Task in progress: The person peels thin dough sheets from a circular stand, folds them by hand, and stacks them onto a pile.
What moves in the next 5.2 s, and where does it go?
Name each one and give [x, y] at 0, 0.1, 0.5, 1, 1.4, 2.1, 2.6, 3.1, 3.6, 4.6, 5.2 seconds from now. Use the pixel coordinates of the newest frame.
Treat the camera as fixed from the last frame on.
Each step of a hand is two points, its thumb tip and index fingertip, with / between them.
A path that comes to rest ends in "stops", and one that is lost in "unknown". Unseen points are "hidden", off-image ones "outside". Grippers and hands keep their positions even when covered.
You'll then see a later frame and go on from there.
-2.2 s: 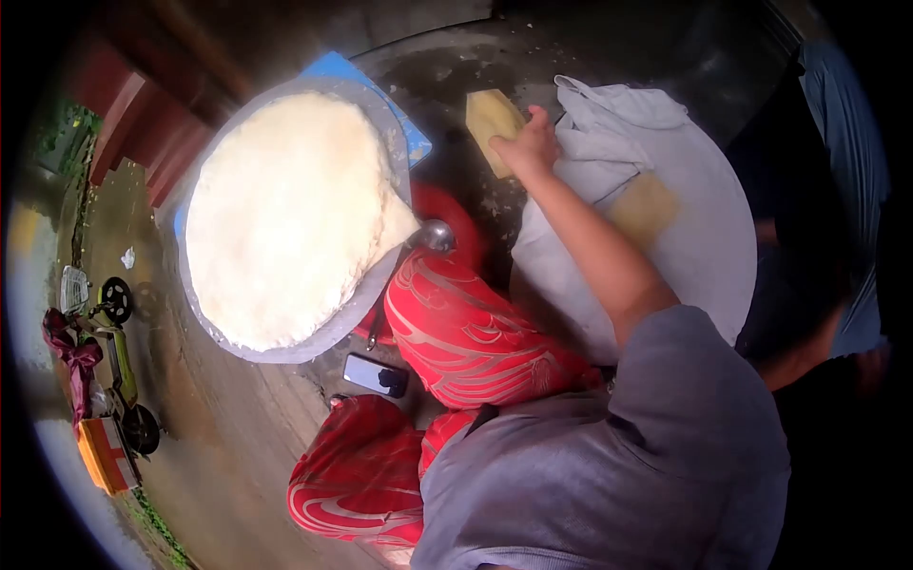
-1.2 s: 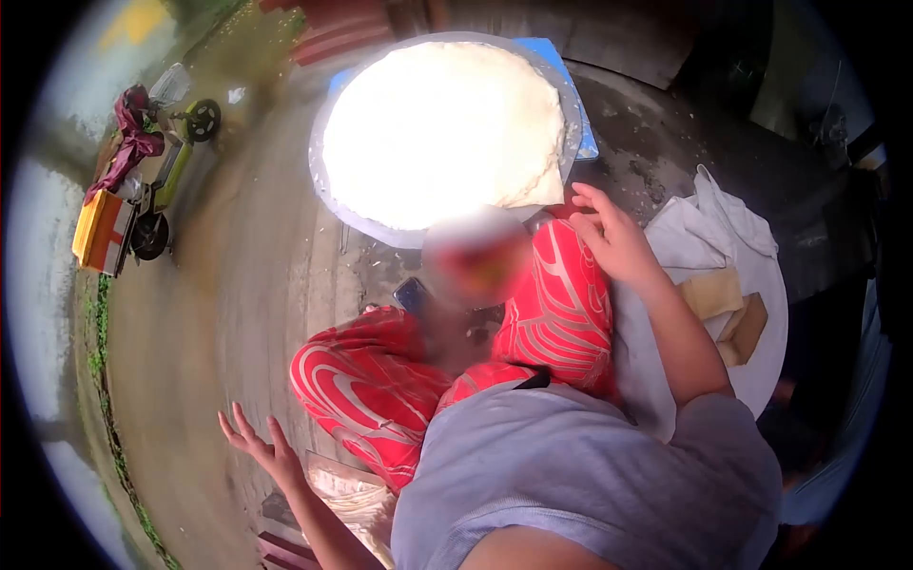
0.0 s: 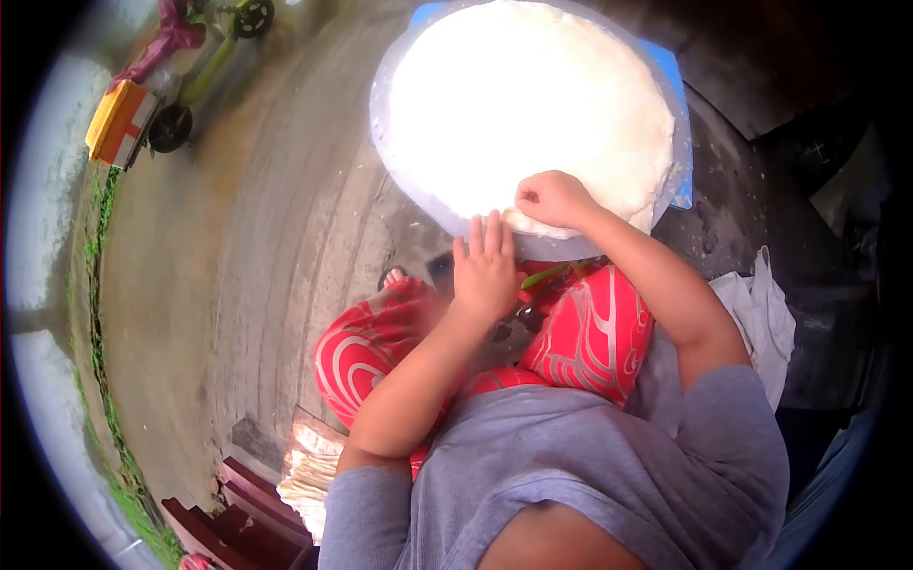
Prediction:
thin dough sheet: [529, 117] [530, 116] [530, 116] [528, 114] [527, 114] [527, 118] [533, 114] [551, 103] [541, 133] [561, 117] [703, 166]
left hand: [518, 275]/[502, 222] [519, 271]/[499, 217] [514, 251]/[490, 206] [501, 241]/[475, 205] [499, 246]/[488, 204] [505, 239]/[491, 194] [508, 234]/[481, 187] [503, 232]/[480, 193] [507, 233]/[482, 189] [508, 230]/[487, 187] [600, 179]/[616, 178]
right hand: [526, 203]/[524, 205] [525, 192]/[525, 193] [507, 204]/[515, 199] [497, 209]/[498, 206] [506, 190]/[508, 188] [456, 170]/[463, 165] [444, 122]/[450, 75] [554, 54]/[557, 56] [493, 75]/[512, 33] [570, 18]/[570, 36] unknown

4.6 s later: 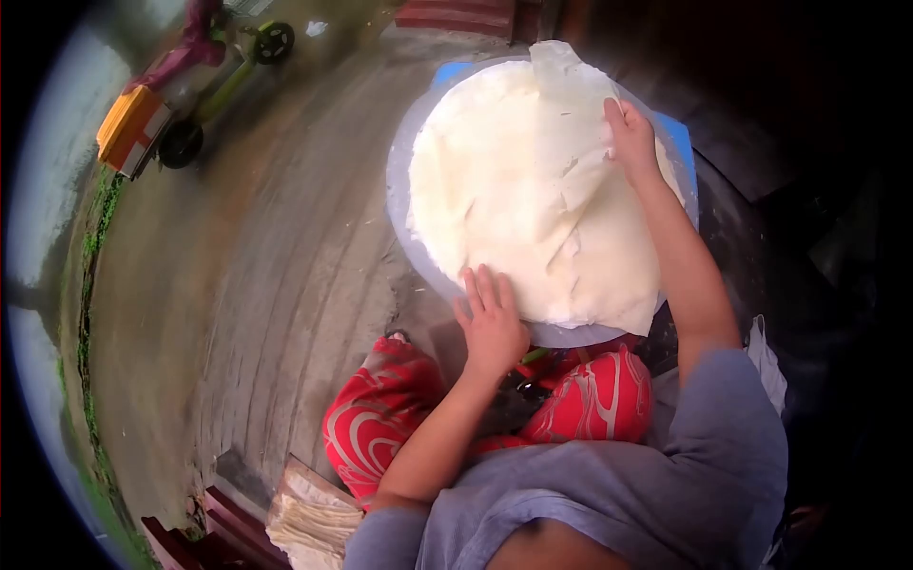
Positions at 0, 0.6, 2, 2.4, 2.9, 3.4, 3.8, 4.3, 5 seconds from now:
thin dough sheet: [573, 192] [739, 269] [619, 275] [648, 286] [615, 293] [594, 263] [587, 251] [594, 245] [639, 163]
left hand: [518, 317]/[501, 275] [613, 275]/[627, 271] [497, 357]/[492, 335] [458, 309]/[480, 301] [433, 330]/[452, 325] [424, 304]/[447, 287] [521, 317]/[502, 269] [471, 299]/[476, 264] [414, 146]/[412, 133]
right hand: [599, 104]/[597, 123] [879, 312]/[868, 296] [723, 333]/[718, 324] [714, 337]/[704, 331] [695, 352]/[686, 355] [702, 229]/[687, 215] [657, 269]/[660, 247] [689, 251]/[686, 260] [802, 144]/[792, 137]

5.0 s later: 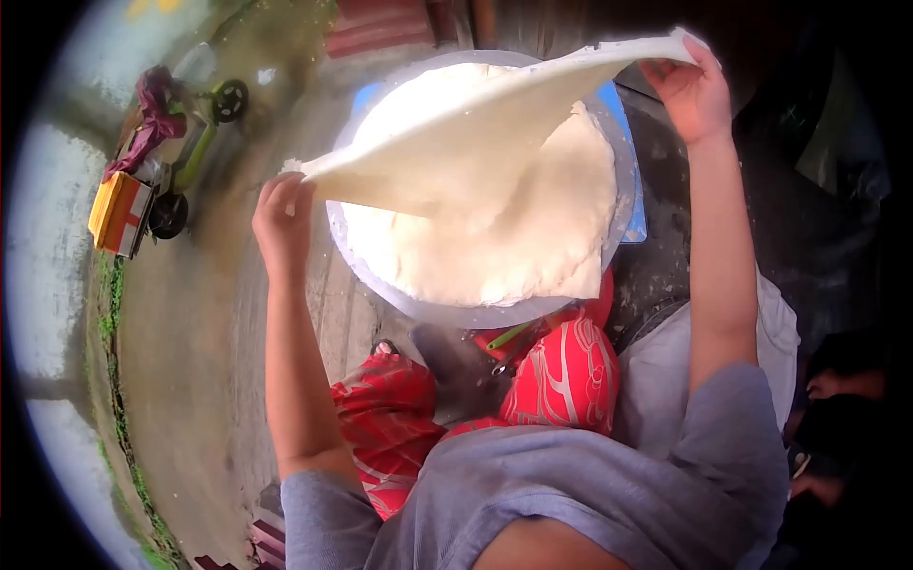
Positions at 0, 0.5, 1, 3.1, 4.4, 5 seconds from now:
thin dough sheet: [478, 135] [527, 228] [610, 253] [734, 221] [606, 161] [566, 199]
left hand: [305, 186]/[302, 177] [406, 286]/[402, 278] [425, 291]/[424, 289] [552, 260]/[551, 234] [503, 236]/[507, 221] [397, 282]/[397, 247]
right hand: [689, 38]/[675, 37] [716, 200]/[701, 185] [801, 105]/[779, 77] unknown

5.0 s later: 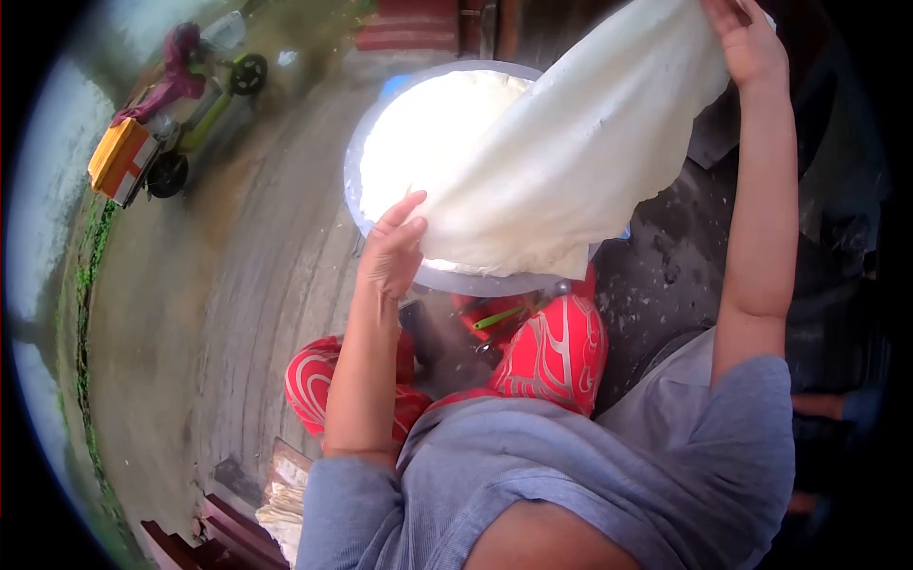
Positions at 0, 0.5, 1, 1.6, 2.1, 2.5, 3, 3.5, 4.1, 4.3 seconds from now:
thin dough sheet: [578, 157] [495, 73] [525, 199] [538, 203] [509, 196] [494, 203] [522, 192] [536, 198] [507, 183] [428, 220]
left hand: [426, 218]/[427, 193] [352, 127]/[351, 119] [420, 248]/[422, 237] [506, 238]/[488, 207] [543, 278]/[551, 256] [418, 242]/[392, 231] [495, 186]/[488, 187] [540, 225]/[527, 193] [469, 248]/[467, 238] [355, 322]/[412, 304]
right hand: outside [670, 36]/[658, 35] [657, 204]/[649, 198] [644, 215]/[644, 213] [538, 233]/[536, 218] [540, 221]/[539, 195] [561, 198]/[549, 197] [571, 207]/[581, 191] [535, 168]/[526, 148] [423, 214]/[405, 162]

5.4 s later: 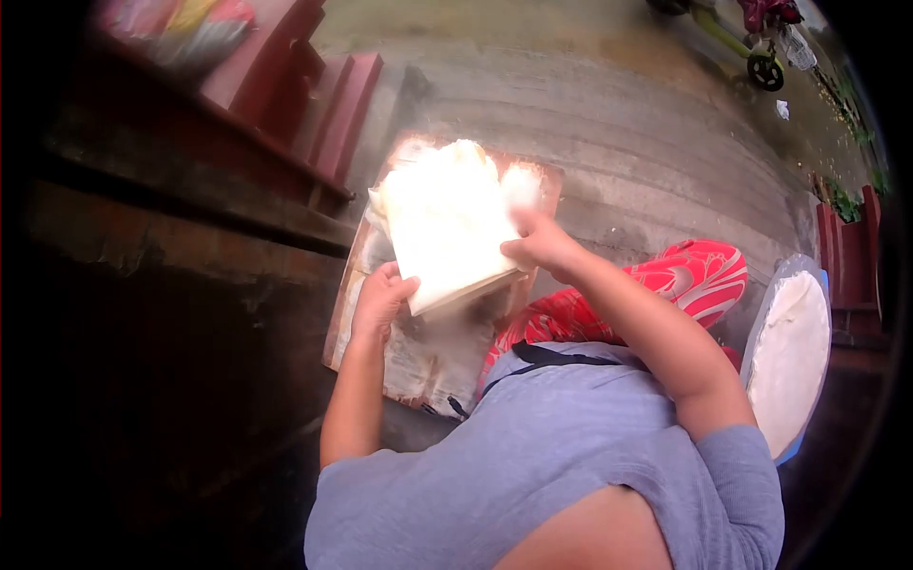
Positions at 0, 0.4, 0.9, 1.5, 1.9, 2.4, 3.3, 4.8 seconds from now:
thin dough sheet: [449, 235] [448, 235] [460, 210] [460, 210] [460, 210] [460, 210] [460, 210] hidden
thin dough sheet: [787, 356] [787, 356] [787, 356] [794, 367] [794, 362] [787, 355] [803, 423] [785, 424]
left hand: [413, 276]/[412, 265] [422, 222]/[408, 200] [495, 219]/[507, 188] [725, 316]/[757, 283] [737, 331]/[766, 288] [738, 328]/[767, 287] [784, 381]/[774, 392] [755, 356]/[750, 358]
right hand: [502, 249]/[500, 226] [493, 303]/[479, 269] [774, 305]/[777, 294] [790, 318]/[795, 319] [793, 303]/[797, 308] [803, 356]/[809, 358] [807, 487]/[810, 479] [745, 499]/[746, 492]

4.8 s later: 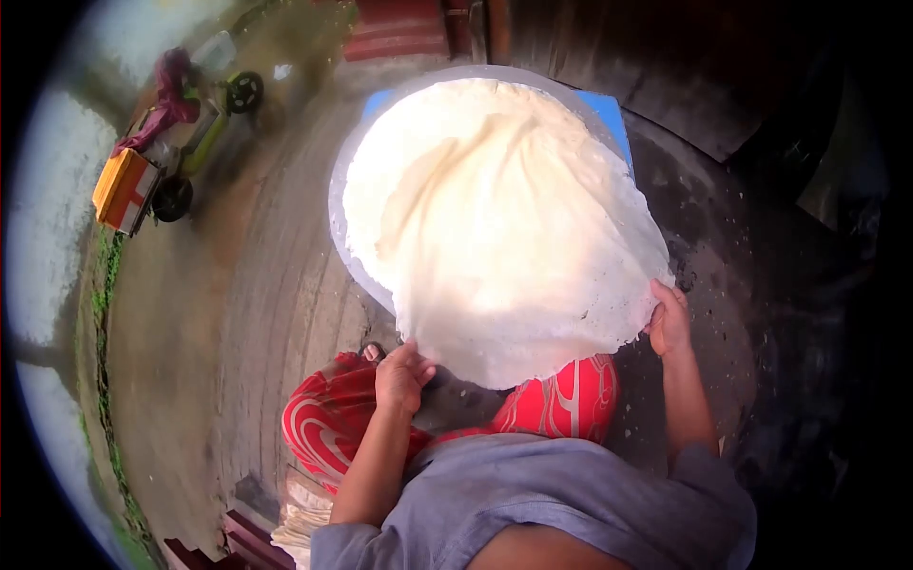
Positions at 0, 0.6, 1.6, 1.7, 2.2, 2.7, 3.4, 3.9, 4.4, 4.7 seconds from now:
thin dough sheet: [521, 256] [498, 196] [549, 194] [548, 199] [544, 206] [545, 199] [523, 209] stops
left hand: [409, 340]/[414, 342] [400, 224]/[401, 217] [507, 255]/[506, 226] [506, 247]/[508, 221] [469, 178]/[469, 179] [548, 245]/[544, 208] [407, 245]/[395, 241] [383, 245]/[383, 243] [403, 272]/[381, 261] [444, 270]/[416, 235]
right hand: [655, 280]/[645, 273] [553, 161]/[547, 153] [669, 201]/[669, 207] [673, 217]/[669, 221] [653, 221]/[652, 220] stops

